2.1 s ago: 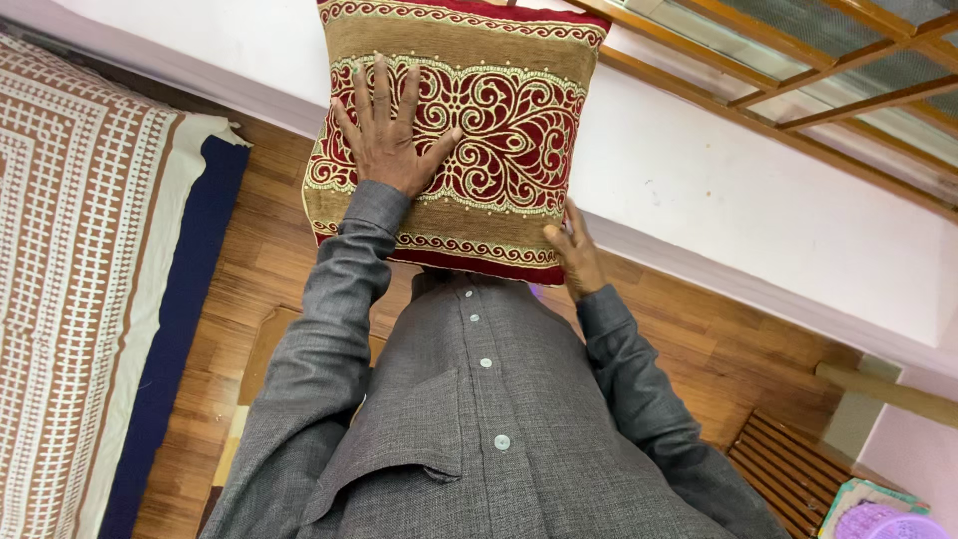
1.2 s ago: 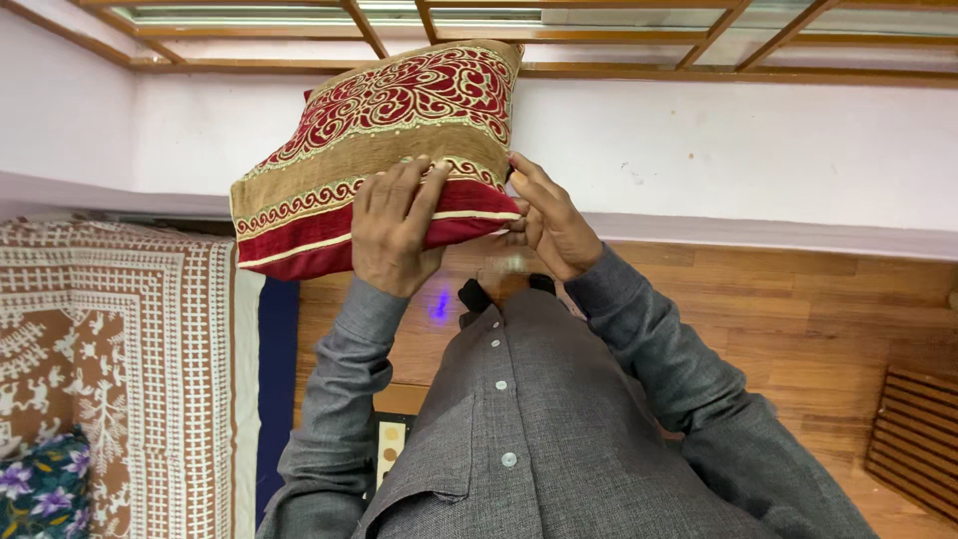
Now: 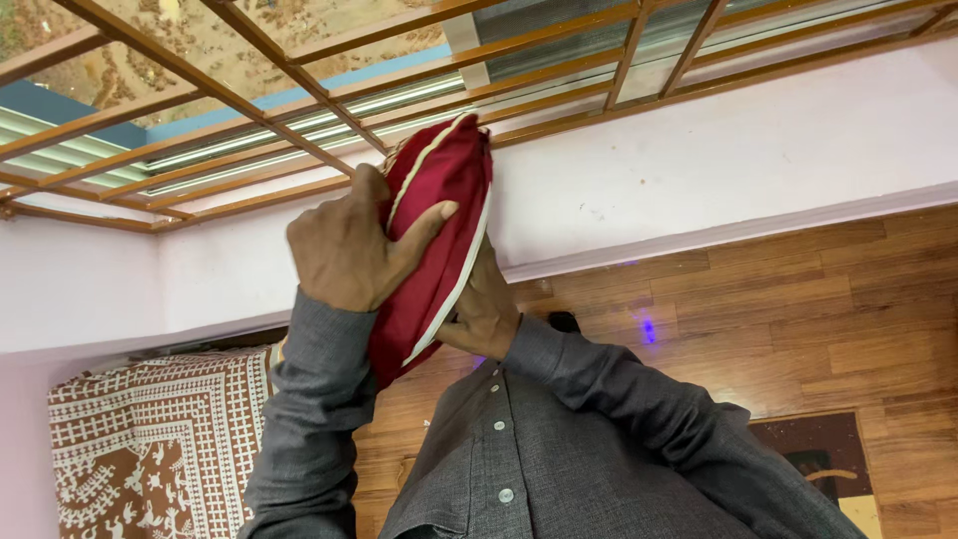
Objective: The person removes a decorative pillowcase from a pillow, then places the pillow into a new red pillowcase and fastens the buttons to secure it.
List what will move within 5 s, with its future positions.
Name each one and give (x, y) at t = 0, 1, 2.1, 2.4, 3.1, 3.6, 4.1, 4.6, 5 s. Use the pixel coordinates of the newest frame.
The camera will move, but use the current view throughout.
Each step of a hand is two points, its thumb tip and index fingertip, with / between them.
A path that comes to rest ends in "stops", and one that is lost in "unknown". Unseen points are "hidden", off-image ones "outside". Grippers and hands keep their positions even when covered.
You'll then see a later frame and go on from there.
pillow in red and gold embroidered pillowcase: (434, 225) (356, 262) (289, 278) (295, 260) (300, 244) (313, 242) (315, 236) (326, 221) (307, 222)
left hand: (453, 215)/(384, 198) (372, 412)/(367, 394) (375, 384)/(365, 384) (353, 354)/(346, 391) (339, 326)/(281, 332) (333, 309)/(293, 304) (339, 312)/(326, 313) (416, 293)/(403, 297) (374, 288)/(345, 269)
right hand: (417, 325)/(429, 245) (453, 392)/(416, 351) (392, 360)/(358, 310) (390, 348)/(360, 295) (383, 333)/(353, 293) (384, 335)/(356, 298) (390, 330)/(358, 288) (382, 278)/(362, 239) (395, 292)/(362, 267)

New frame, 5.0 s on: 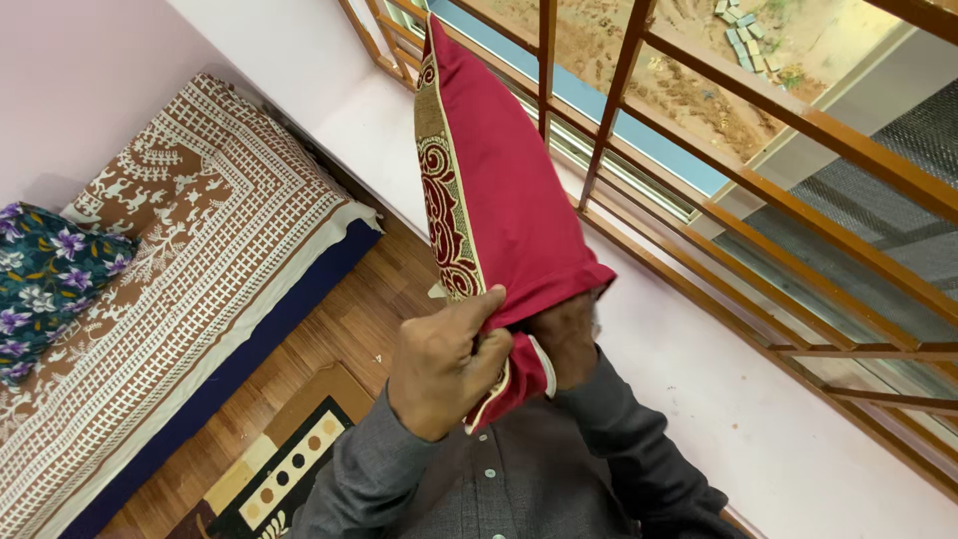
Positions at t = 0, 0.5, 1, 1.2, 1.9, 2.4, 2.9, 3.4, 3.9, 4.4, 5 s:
pillow in red and gold embroidered pillowcase: (501, 217) (439, 248) (435, 227) (440, 213) (473, 256) (480, 267) (479, 253) (470, 239) (469, 237) (465, 243) (458, 235)
left hand: (504, 329)/(499, 294) (347, 313)/(349, 301) (355, 287)/(358, 273) (343, 258)/(346, 245) (432, 325)/(467, 301) (479, 348)/(497, 340) (461, 332)/(466, 319) (482, 284)/(477, 202) (467, 307)/(483, 204) (450, 307)/(466, 202) (447, 370)/(478, 280)
right hand: (497, 317)/(496, 278) (386, 320)/(374, 292) (392, 281)/(394, 250) (405, 268)/(403, 241) (430, 337)/(453, 297) (440, 349)/(456, 321) (439, 342)/(460, 313) (405, 350)/(436, 320) (471, 241)/(509, 202) (511, 282)/(546, 265) (520, 307)/(504, 289)

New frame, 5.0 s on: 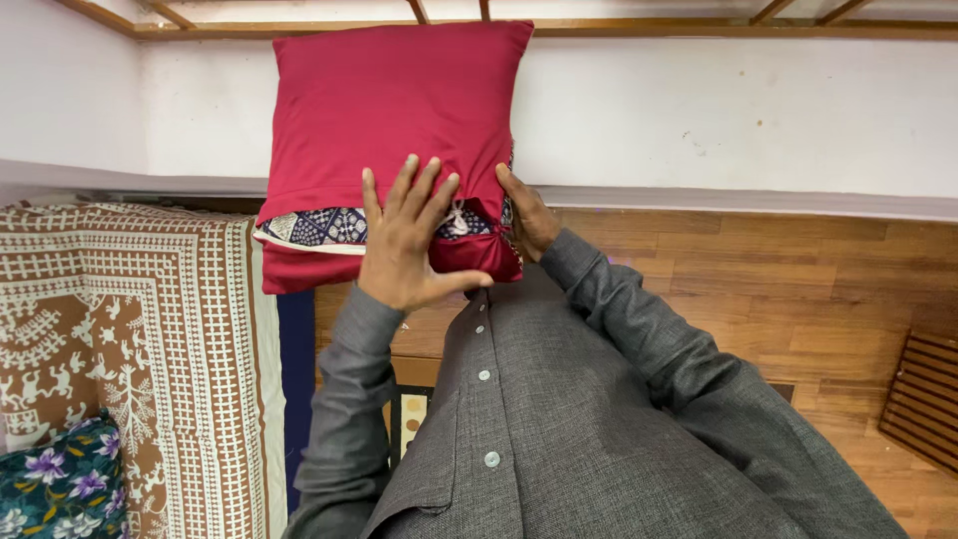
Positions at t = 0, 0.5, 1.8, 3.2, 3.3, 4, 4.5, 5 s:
pillow in red and gold embroidered pillowcase: (392, 150) (401, 147) (540, 130) (508, 108) (513, 105) (517, 105) (515, 101) (509, 107)
left hand: (486, 280)/(447, 175) (420, 290)/(417, 205) (403, 226)/(403, 154) (489, 150)/(500, 123) (487, 151)/(492, 132) (484, 136)/(498, 102) (497, 124)/(498, 103) (495, 143)/(486, 132)
right hand: (506, 171)/(477, 172) (487, 210)/(476, 202) (478, 252)/(466, 204) (528, 133)/(518, 64) (527, 135)/(517, 67) (526, 137)/(515, 63) (525, 139)/(528, 50) (528, 136)/(526, 49)

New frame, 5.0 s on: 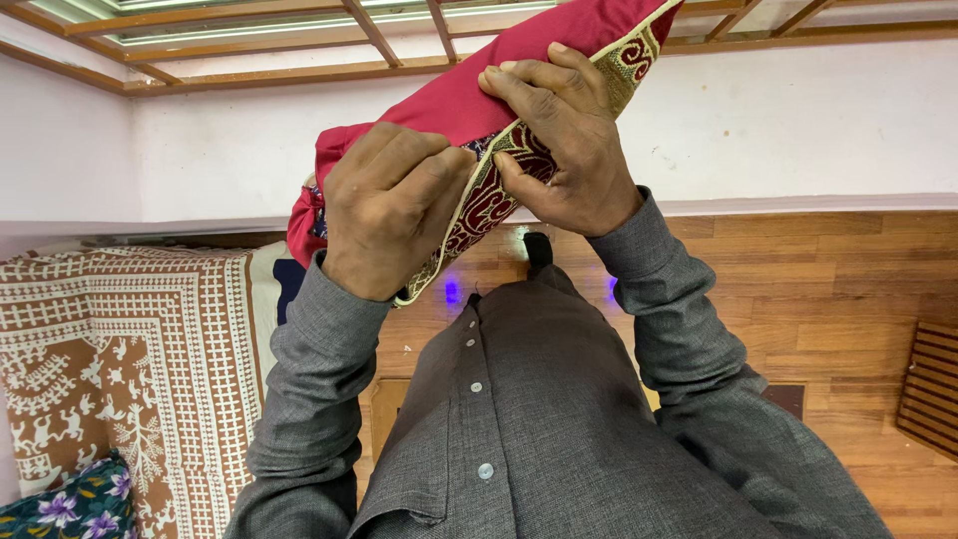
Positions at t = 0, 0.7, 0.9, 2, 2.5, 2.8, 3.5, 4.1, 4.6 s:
pillow in red and gold embroidered pillowcase: (479, 130) (476, 131) (470, 130) (471, 136) (466, 130) (477, 131) (470, 143) stops
left hand: (467, 166)/(456, 156) (462, 146)/(453, 134) (462, 142)/(444, 138) (487, 250)/(476, 237) (472, 257)/(460, 240) (461, 243)/(447, 235) (427, 224)/(435, 179) (469, 220)/(449, 196) (443, 181)/(433, 193)
right hand: (503, 155)/(490, 76) (496, 156)/(484, 76) (494, 157)/(483, 79) (497, 159)/(482, 83) (491, 149)/(484, 91) (467, 219)/(462, 201) (529, 170)/(518, 169) (526, 183)/(513, 179) (523, 186)/(511, 182)

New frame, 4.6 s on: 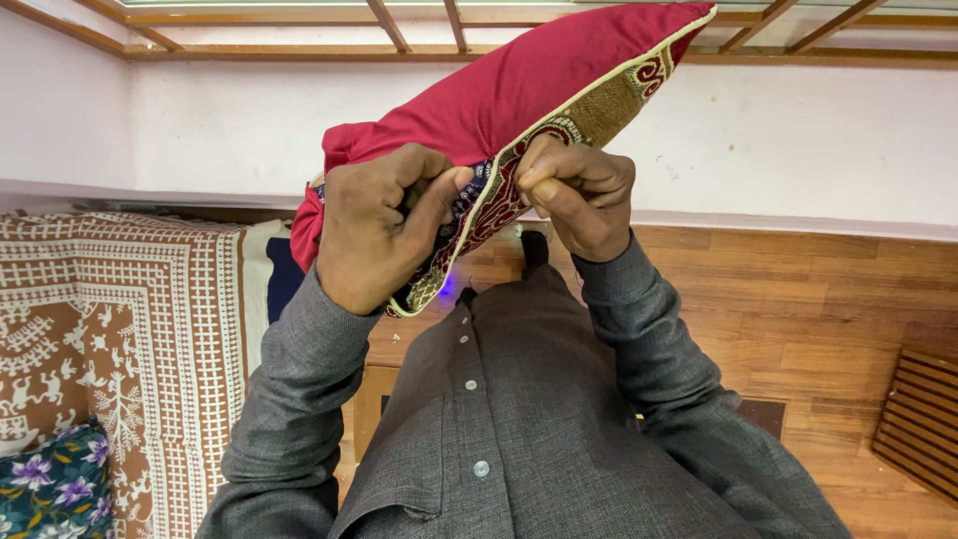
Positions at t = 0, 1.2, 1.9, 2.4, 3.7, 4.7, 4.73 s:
pillow in red and gold embroidered pillowcase: (494, 145) (500, 150) (501, 164) (502, 179) (510, 143) stops
left hand: (465, 175)/(452, 186) (461, 194)/(463, 180) (476, 172)/(471, 192) (485, 186)/(466, 217) (463, 172)/(464, 175) (455, 162)/(458, 156) (457, 162)/(460, 155)
right hand: (543, 187)/(530, 182) (559, 182)/(546, 178) (533, 204)/(522, 199) (461, 267)/(464, 266) (502, 204)/(500, 179) (477, 180)/(464, 158) (477, 178)/(465, 157)

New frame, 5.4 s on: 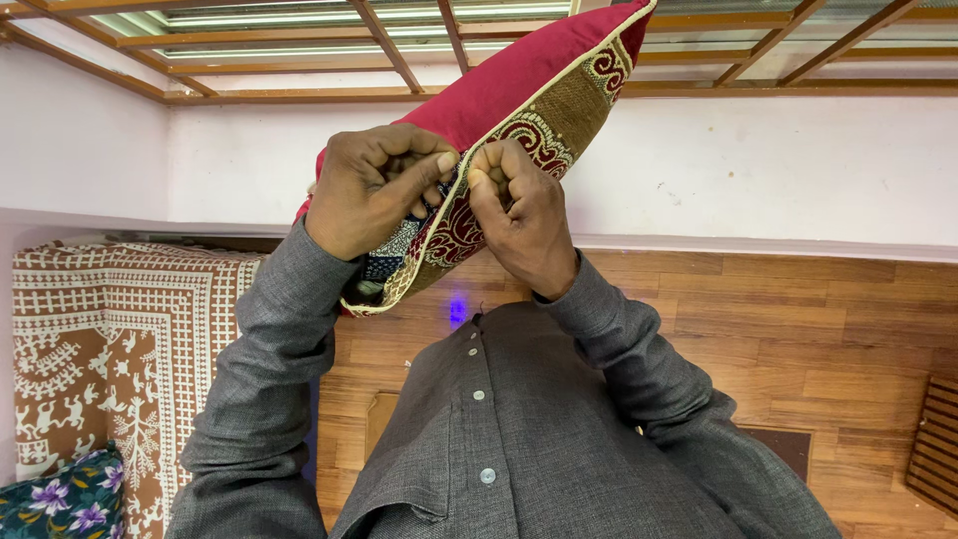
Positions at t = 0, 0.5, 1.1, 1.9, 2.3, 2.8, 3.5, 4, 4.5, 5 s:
pillow in red and gold embroidered pillowcase: (484, 145) (481, 149) (483, 151) (483, 155) (473, 148) (477, 156) (472, 140) (467, 140) stops
left hand: (444, 161)/(450, 154) (439, 157)/(444, 157) (435, 158)/(440, 158) (440, 165)/(448, 162) (431, 167)/(433, 167) (429, 160)/(411, 169) (416, 134)/(426, 144) (428, 139)/(443, 147) (452, 173)/(461, 160) (461, 179)/(455, 165)
right hand: (474, 174)/(477, 180) (475, 170)/(468, 163) (467, 188)/(466, 150) (484, 181)/(487, 185) (496, 193)/(493, 191) (489, 234)/(490, 234) (488, 214)/(492, 216) (479, 236)/(479, 233) (496, 187)/(487, 197) (501, 176)/(496, 189)

